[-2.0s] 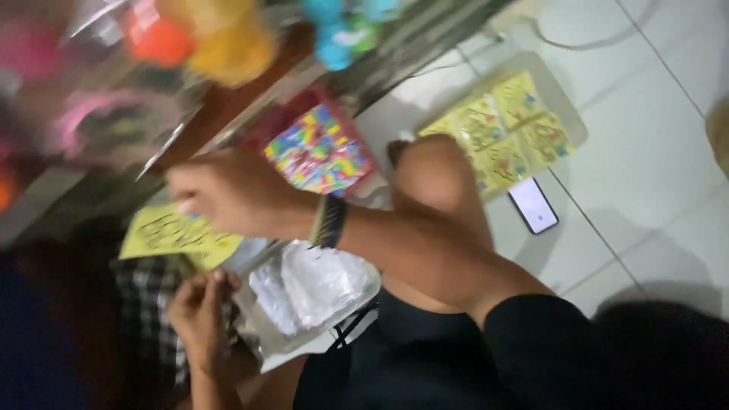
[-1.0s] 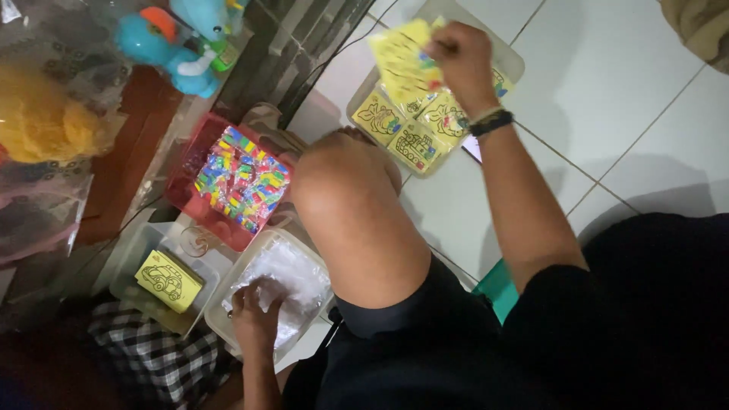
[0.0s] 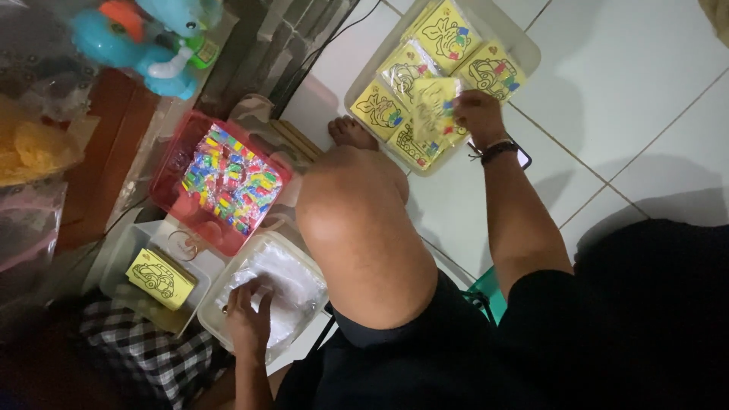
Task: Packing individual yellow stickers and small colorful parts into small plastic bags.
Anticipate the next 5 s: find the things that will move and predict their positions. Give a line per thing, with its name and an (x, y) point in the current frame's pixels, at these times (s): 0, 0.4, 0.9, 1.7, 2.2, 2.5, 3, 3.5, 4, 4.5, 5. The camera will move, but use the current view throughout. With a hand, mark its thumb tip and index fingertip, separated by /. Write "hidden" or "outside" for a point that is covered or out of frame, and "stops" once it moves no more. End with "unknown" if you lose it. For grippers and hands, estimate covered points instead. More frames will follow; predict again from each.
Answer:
bagged yellow picture card with colorful strip: (436, 108) (413, 104) (414, 61) hidden hidden hidden hidden hidden hidden hidden hidden
small clear plastic bag: hidden hidden hidden (223, 336) (173, 354) (177, 354) (168, 333) (153, 353) (149, 350) (168, 349) (173, 349)
left hand: (269, 295)/(259, 282) (272, 294)/(263, 283) (266, 308)/(267, 292) (217, 335)/(214, 333) (163, 355)/(154, 356) (151, 357)/(149, 359) (185, 350)/(174, 345) (149, 367)/(137, 364) (144, 368)/(129, 353) (168, 351)/(167, 347) (180, 349)/(178, 339)
right hand: (457, 111)/(455, 100) (435, 96)/(430, 91) (398, 92)/(396, 95) (129, 190)/(115, 168) (167, 335)/(162, 338) (195, 344)/(169, 327) (157, 319)/(150, 316) (175, 318)/(143, 296) (148, 335)/(147, 331) (152, 341)/(157, 338) (150, 353)/(149, 345)

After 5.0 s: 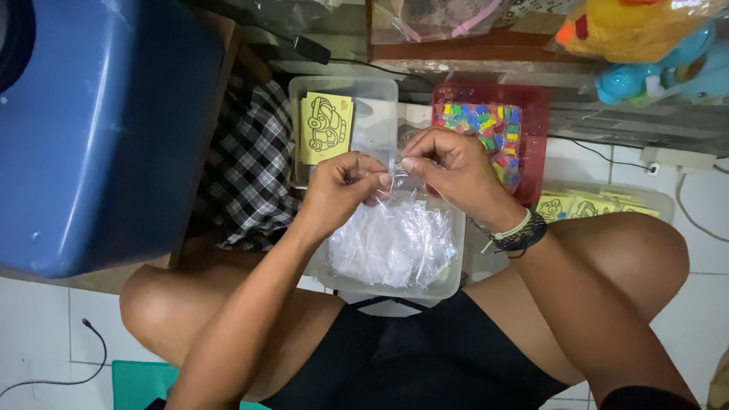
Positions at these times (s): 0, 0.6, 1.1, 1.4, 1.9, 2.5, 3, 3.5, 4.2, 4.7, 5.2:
yellow card with car drawing: (327, 126) (327, 126) (327, 126) (327, 126) (327, 126) (327, 126) (327, 126) (335, 131) (386, 92) (467, 88) (388, 173)
small clear plastic bag: (395, 178) (402, 165) (394, 170) (390, 160) (355, 141) (318, 103) (313, 102) (332, 114) (346, 130) (372, 138) (398, 157)
left hand: (385, 180)/(384, 170) (380, 187)/(381, 172) (381, 190)/(384, 172) (370, 175)/(369, 161) (337, 143)/(326, 127) (306, 124)/(294, 108) (307, 126)/(293, 106) (317, 136)/(305, 119) (333, 137)/(323, 118) (374, 158)/(366, 140) (375, 131)/(374, 125)
right hand: (404, 165)/(406, 158) (410, 161)/(418, 159) (400, 188)/(400, 191) (473, 118)/(471, 117) (477, 175)/(483, 152) (334, 128)/(360, 100) (341, 112)/(347, 106) (349, 108)/(353, 114) (429, 78)/(436, 70) (506, 96)/(485, 92) (388, 140)/(406, 170)

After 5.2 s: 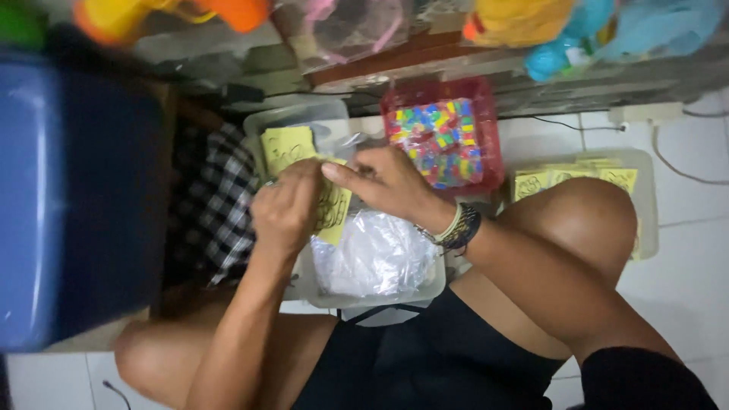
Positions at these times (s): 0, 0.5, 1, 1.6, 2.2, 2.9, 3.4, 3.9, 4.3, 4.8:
yellow card with car drawing: (330, 203) (342, 201) (326, 180) (368, 98) (340, 124) (337, 161) (330, 135) (337, 162) (322, 203) (329, 209)
small clear plastic bag: (345, 182) (352, 194) (354, 188) (351, 179) (355, 178) (359, 180) (365, 182) (358, 175) (343, 187) (346, 190)
left hand: (318, 163)/(316, 157) (337, 193)/(322, 150) (351, 198)/(356, 178) (341, 193)/(349, 184) (346, 194)/(354, 180) (349, 201)/(358, 192) (353, 207)/(361, 189) (348, 202)/(355, 191) (345, 201)/(346, 195) (352, 204)/(347, 174)
right hand: (329, 170)/(357, 192) (362, 180)/(366, 189) (365, 157)/(367, 165) (439, 85)/(451, 63) (403, 105)/(403, 74) (388, 138)/(376, 112) (397, 118)/(404, 97) (393, 139)/(383, 114) (356, 173)/(346, 164) (365, 172)/(361, 167)

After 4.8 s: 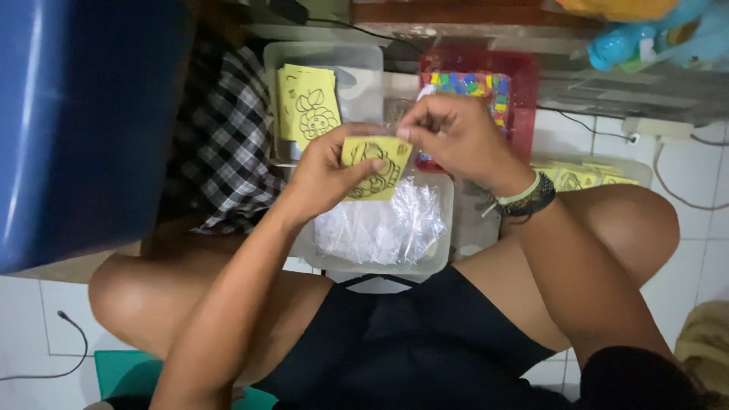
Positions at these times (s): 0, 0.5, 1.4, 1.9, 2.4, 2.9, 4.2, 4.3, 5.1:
yellow card with car drawing: (375, 167) (345, 147) (363, 150) (379, 160) (375, 160) (373, 154) (320, 116) (320, 116) (315, 122)
small clear plastic bag: (378, 154) (348, 124) (366, 135) (383, 145) (377, 146) (374, 139) (316, 98) stops
strip of small colorful parts: hidden hidden (486, 96) (411, 113) (379, 141) (372, 144) (324, 136) (324, 138) (313, 143)
left hand: (382, 170)/(382, 136) (348, 147)/(341, 141) (359, 149)/(360, 141) (376, 164)/(376, 154) (376, 166)/(376, 146) (376, 163)/(373, 134) (305, 111)/(304, 101) (307, 112)/(306, 103) (301, 117)/(303, 110)
right hand: (403, 137)/(400, 131) (470, 158)/(467, 129) (507, 88)/(508, 78) (426, 111)/(424, 97) (396, 123)/(393, 91) (409, 123)/(410, 122) (427, 119)/(419, 109) (416, 136)/(410, 124) (411, 139)/(396, 134)

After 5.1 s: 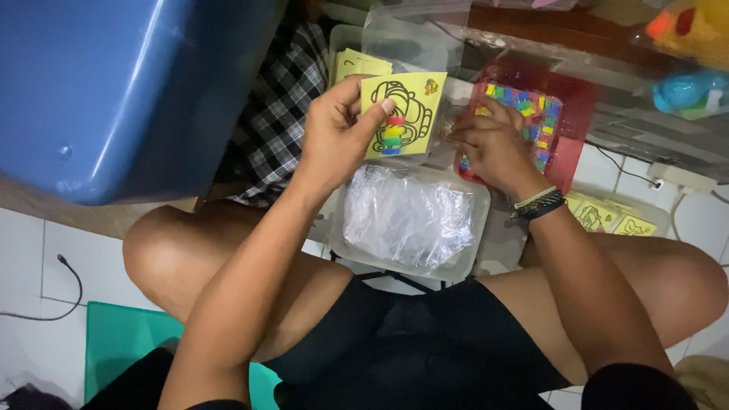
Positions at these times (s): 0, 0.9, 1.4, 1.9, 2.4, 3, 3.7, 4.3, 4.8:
yellow card with car drawing: (400, 114) (431, 145) (443, 154) (442, 160) (438, 149) (445, 153) (430, 163) (429, 152) (433, 147)
small clear plastic bag: (404, 93) (437, 131) (449, 139) (446, 149) (442, 139) (449, 142) (432, 150) stops
strip of small colorful parts: (393, 134) (419, 155) (428, 163) (430, 177) (427, 159) (434, 169) (421, 176) (421, 168) (426, 158)
thin wooden stick: hidden (532, 92) (492, 115) hidden hidden hidden hidden hidden hidden
left hand: (388, 107)/(391, 100) (420, 139)/(421, 135) (431, 151)/(434, 143) (433, 154)/(434, 149) (433, 141)/(441, 124) (434, 137)/(444, 88) (424, 145)/(439, 116) (420, 134)/(431, 110) (416, 131)/(415, 124)
right hand: (466, 148)/(452, 141) (555, 85)/(579, 77) (504, 105)/(522, 90) (468, 134)/(467, 129) (469, 125)/(464, 126) (482, 112)/(471, 119) (446, 155)/(442, 126) (460, 132)/(463, 105) (460, 126)/(468, 124)

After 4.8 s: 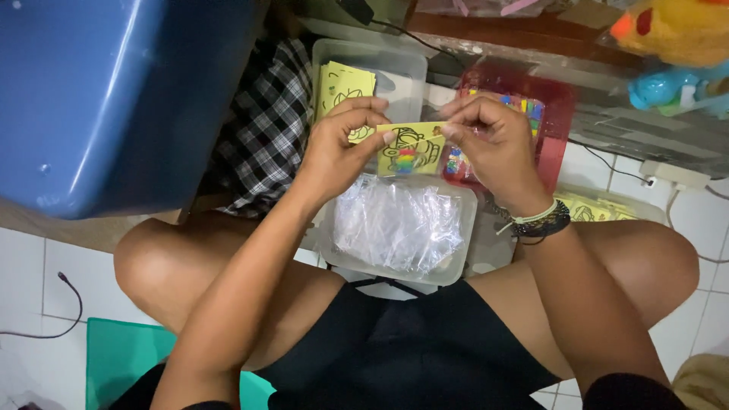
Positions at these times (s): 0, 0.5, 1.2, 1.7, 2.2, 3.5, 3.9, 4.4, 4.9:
yellow card with car drawing: (411, 149) (411, 144) (477, 110) outside (576, 225) hidden hidden hidden hidden
small clear plastic bag: (411, 148) (411, 144) (477, 110) outside (576, 225) hidden hidden hidden hidden
strip of small colorful parts: (404, 161) (406, 164) (486, 137) outside (569, 231) hidden hidden hidden hidden
small clear plastic bag: hidden hidden hidden hidden (381, 185) (368, 214) (416, 169) (425, 152) (434, 139)
left hand: (393, 135)/(392, 128) (382, 128)/(382, 121) (390, 180)/(385, 172) (373, 201)/(396, 179) (371, 201)/(390, 169) (378, 206)/(380, 197) (404, 177)/(407, 173) (385, 178)/(393, 165) (412, 147)/(416, 135)
right hand: (436, 127)/(444, 125) (441, 132)/(448, 127) (506, 96)/(514, 90) outside (593, 229)/(594, 230) (670, 218)/(672, 191) (427, 181)/(426, 159) (471, 111)/(470, 109) (439, 146)/(451, 108)

